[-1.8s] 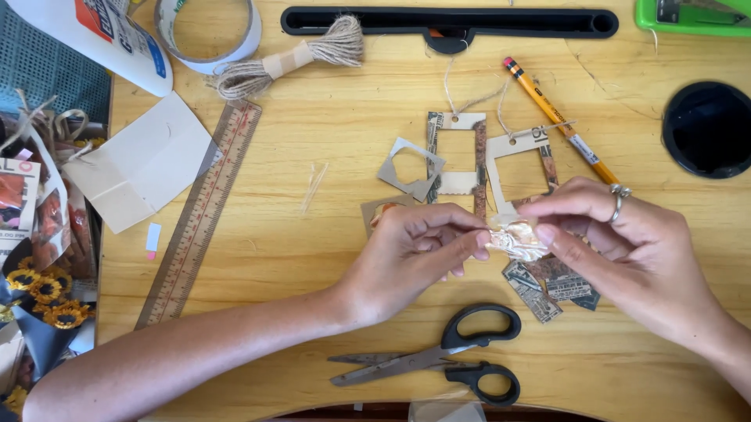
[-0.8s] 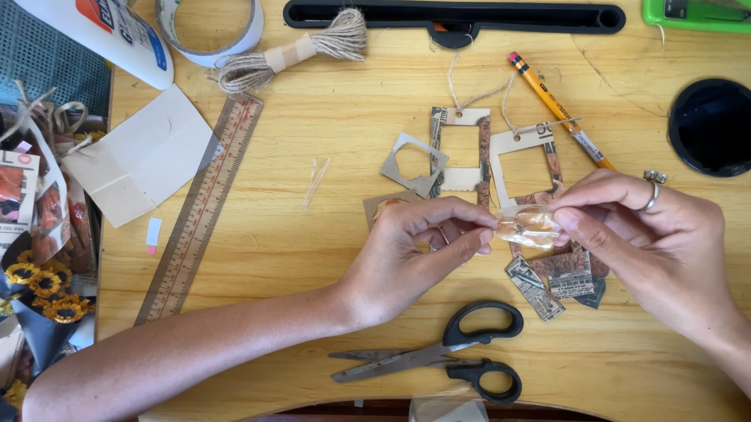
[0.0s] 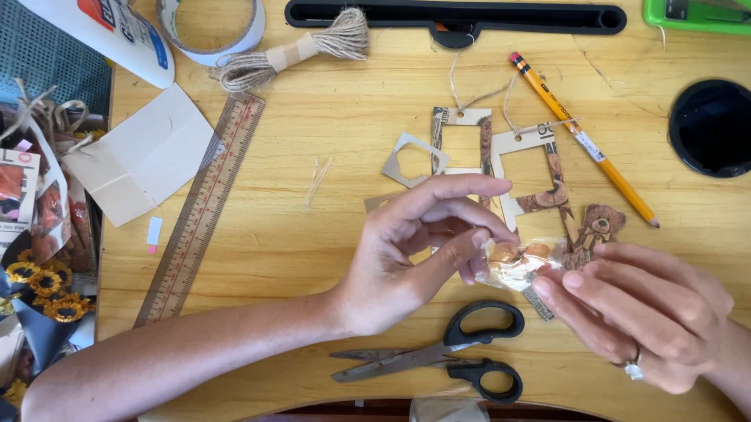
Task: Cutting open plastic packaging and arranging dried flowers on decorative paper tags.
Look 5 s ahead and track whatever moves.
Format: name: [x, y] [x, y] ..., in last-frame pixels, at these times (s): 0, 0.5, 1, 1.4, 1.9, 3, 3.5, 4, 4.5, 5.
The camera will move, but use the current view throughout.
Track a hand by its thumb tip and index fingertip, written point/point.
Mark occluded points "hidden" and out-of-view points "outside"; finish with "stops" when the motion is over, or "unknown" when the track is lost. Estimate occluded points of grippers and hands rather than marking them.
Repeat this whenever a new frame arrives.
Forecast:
clear plastic packet with dried orange flower: [520, 261] [541, 206] [551, 168] [547, 171] [543, 173] [527, 182] [528, 198] [528, 190] [523, 174] [624, 111]
two-window paper tag with twine: [461, 172] [461, 172] [449, 176] [447, 173] [441, 180] [507, 209] [506, 225] [505, 222] [517, 222] [500, 206]
transparent ruler with red markings: [199, 212] [195, 210] [181, 200] [197, 200] stops
left hand: [486, 237]/[504, 191] [440, 172]/[463, 124] [391, 151]/[429, 100] [444, 167]/[419, 118] [453, 174]/[435, 121] [491, 179]/[492, 176] [490, 194]/[492, 190] [488, 198]/[488, 191] [472, 192]/[475, 185] [469, 182]/[471, 174]
right hand: [534, 274]/[548, 290] [582, 223]/[584, 215] [583, 171]/[591, 153] [581, 171]/[587, 156] [577, 173]/[580, 158] [581, 215]/[570, 178] [584, 229]/[585, 178] [577, 222]/[578, 186] [588, 235]/[539, 190] [648, 140]/[648, 133]

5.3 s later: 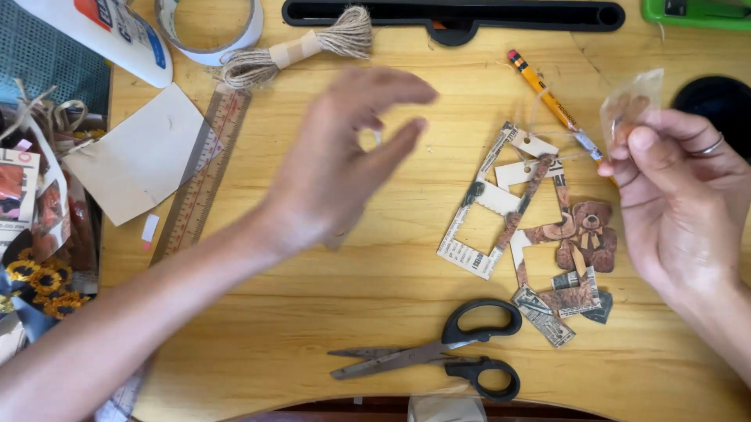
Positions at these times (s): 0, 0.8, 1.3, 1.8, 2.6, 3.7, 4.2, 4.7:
clear plastic packet with dried orange flower: [630, 108] [609, 137] [606, 132] [535, 204] [526, 208] [524, 203] [528, 212] [530, 205]
two-window paper tag with twine: [498, 199] [504, 202] [484, 142] [519, 235] [510, 232] [505, 231] [511, 239] [517, 234]
left hand: [423, 123]/[441, 97] [499, 181]/[474, 162] [473, 100]/[470, 95] [504, 205]/[501, 206] [494, 207]/[487, 208] [485, 207]/[481, 209] [498, 216]/[469, 184] [496, 205]/[511, 196]
right hand: [637, 142]/[649, 121] [611, 165]/[617, 152] [631, 156]/[641, 136] [568, 211]/[570, 168] [577, 225]/[566, 187] [577, 228]/[561, 188] [569, 222]/[561, 204] [574, 216]/[569, 191]

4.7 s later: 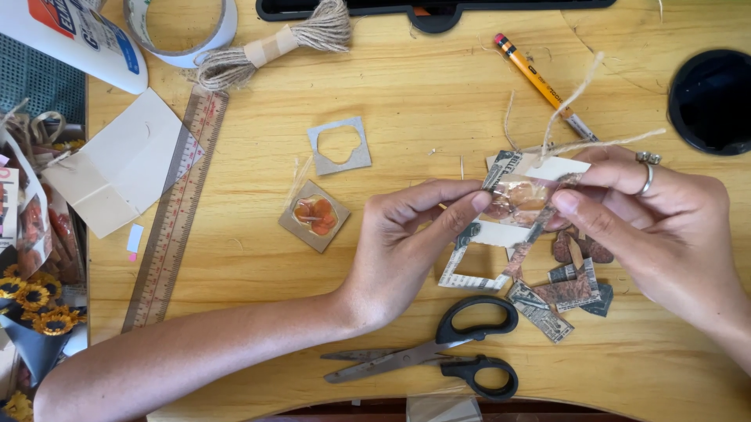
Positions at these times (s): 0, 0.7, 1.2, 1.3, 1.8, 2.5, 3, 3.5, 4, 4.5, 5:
clear plastic packet with dried orange flower: [518, 199] [516, 203] [514, 200] [509, 185] [505, 185] stops
two-window paper tag with twine: [501, 233] [502, 233] [503, 233] [488, 221] [498, 221] [496, 217] stops
left hand: [480, 202]/[496, 192] [479, 205]/[490, 197] [478, 206]/[490, 198] [470, 190]/[482, 179] [472, 186]/[480, 185] stops
right hand: [566, 209]/[559, 182] [564, 211]/[570, 186] [560, 204]/[562, 187] [555, 197]/[540, 172] [549, 187]/[543, 158] stops

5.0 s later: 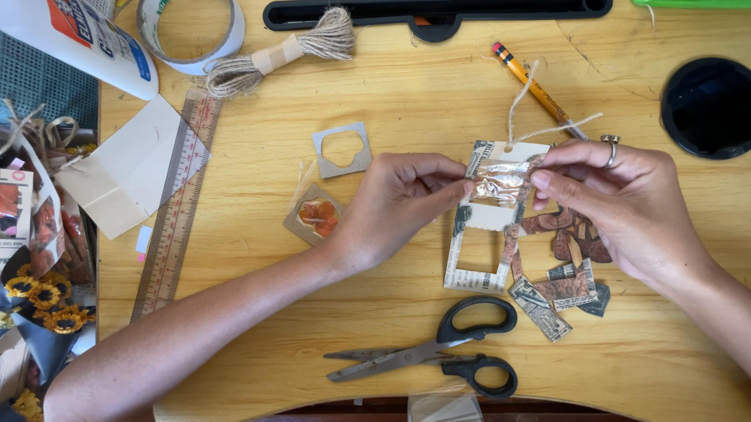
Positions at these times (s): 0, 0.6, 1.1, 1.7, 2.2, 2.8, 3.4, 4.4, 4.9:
clear plastic packet with dried orange flower: [502, 183] [530, 155] [516, 202] [511, 165] [507, 159] [468, 83] [522, 208] [477, 212] [479, 197]
two-window paper tag with twine: [489, 216] [456, 150] [392, 127] stops
black-handled scissors: [428, 351] [428, 351] [428, 351] [428, 351] [426, 348] [591, 208] [561, 240] [539, 241] [544, 241]
transparent ruler with red markings: [176, 206] [158, 209] [141, 217] stops
left hand: [472, 188]/[482, 188] [435, 135]/[437, 98] [500, 216]/[508, 197] [483, 177]/[495, 151] [484, 183]/[490, 172] [446, 158]/[419, 119] [517, 238]/[509, 229] [500, 223]/[493, 220] [499, 220]/[495, 207]
right hand: [541, 189]/[542, 161] [565, 166]/[567, 140] [555, 206]/[541, 183] [505, 367]/[508, 332] [461, 354]/[459, 325] [576, 355]/[500, 220] [554, 357]/[506, 271] [518, 330]/[512, 281] [527, 319]/[509, 263]

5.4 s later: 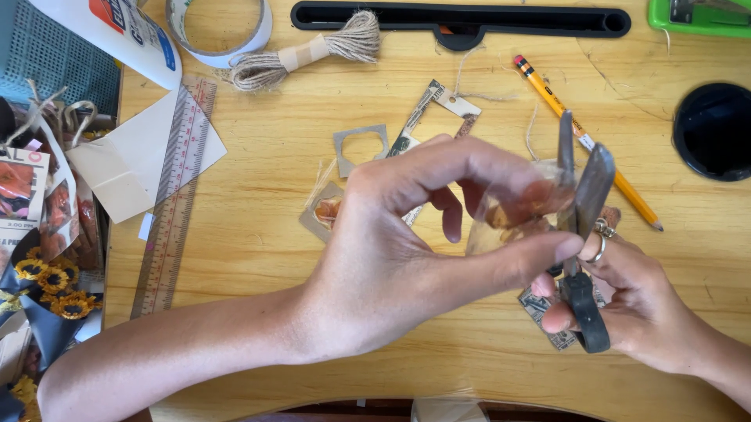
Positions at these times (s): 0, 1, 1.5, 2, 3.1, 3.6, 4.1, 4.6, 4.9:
clear plastic packet with dried orange flower: [519, 205] [545, 190] [534, 189] [527, 188] [518, 203] [522, 190] [515, 189] [530, 159] [525, 162]
black-handled scissors: [571, 240] [574, 236] [578, 244] [567, 246] [553, 239] [559, 238] stops
left hand: [568, 250]/[547, 211] [548, 225]/[557, 211] [542, 222]/[538, 226] [539, 211]/[536, 228] [548, 220]/[533, 234] [544, 223]/[541, 225] [541, 209]/[540, 212] [533, 195]/[506, 201] [536, 200]/[540, 206]
right hand: [550, 326]/[544, 265] [549, 324]/[528, 264] [584, 238]/[528, 268] [552, 321]/[521, 270] [529, 319]/[505, 247] [548, 313]/[533, 257] [543, 316]/[525, 260] [546, 313]/[569, 273] [546, 319]/[549, 280]

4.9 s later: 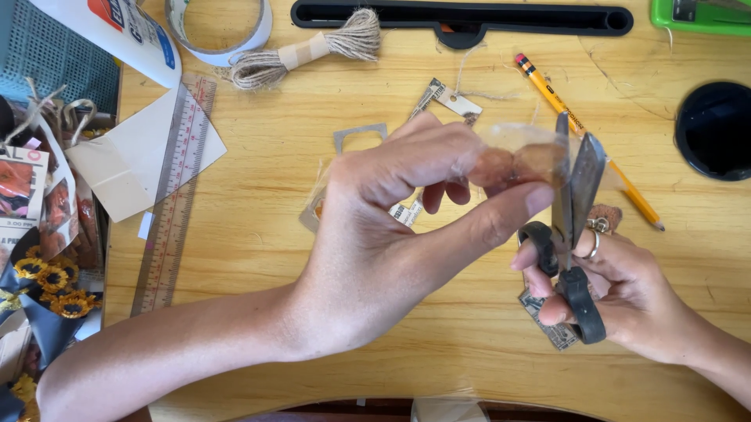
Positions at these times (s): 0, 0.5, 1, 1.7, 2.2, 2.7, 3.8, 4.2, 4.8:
clear plastic packet with dried orange flower: [528, 162] [532, 180] [539, 158] [542, 175] [551, 181] [548, 212] [560, 227] [558, 226] [553, 222]
black-handled scissors: [564, 240] [561, 241] [570, 245] [566, 247] [572, 256] [571, 256] [575, 250] [586, 247] [577, 246]
left hand: [539, 199]/[543, 206] [543, 209]/[522, 252] [538, 200]/[542, 206] [546, 208]/[537, 236] [541, 208]/[530, 225] [560, 232]/[540, 241] [559, 248]/[566, 260] [559, 243]/[563, 255] [556, 237]/[557, 259]
right hand: [547, 319]/[550, 280] [546, 323]/[521, 262] [552, 330]/[522, 259] [553, 289]/[518, 261] [552, 329]/[530, 270] [563, 341]/[550, 298] [553, 341]/[530, 295] [578, 345]/[518, 266] [555, 333]/[523, 261]

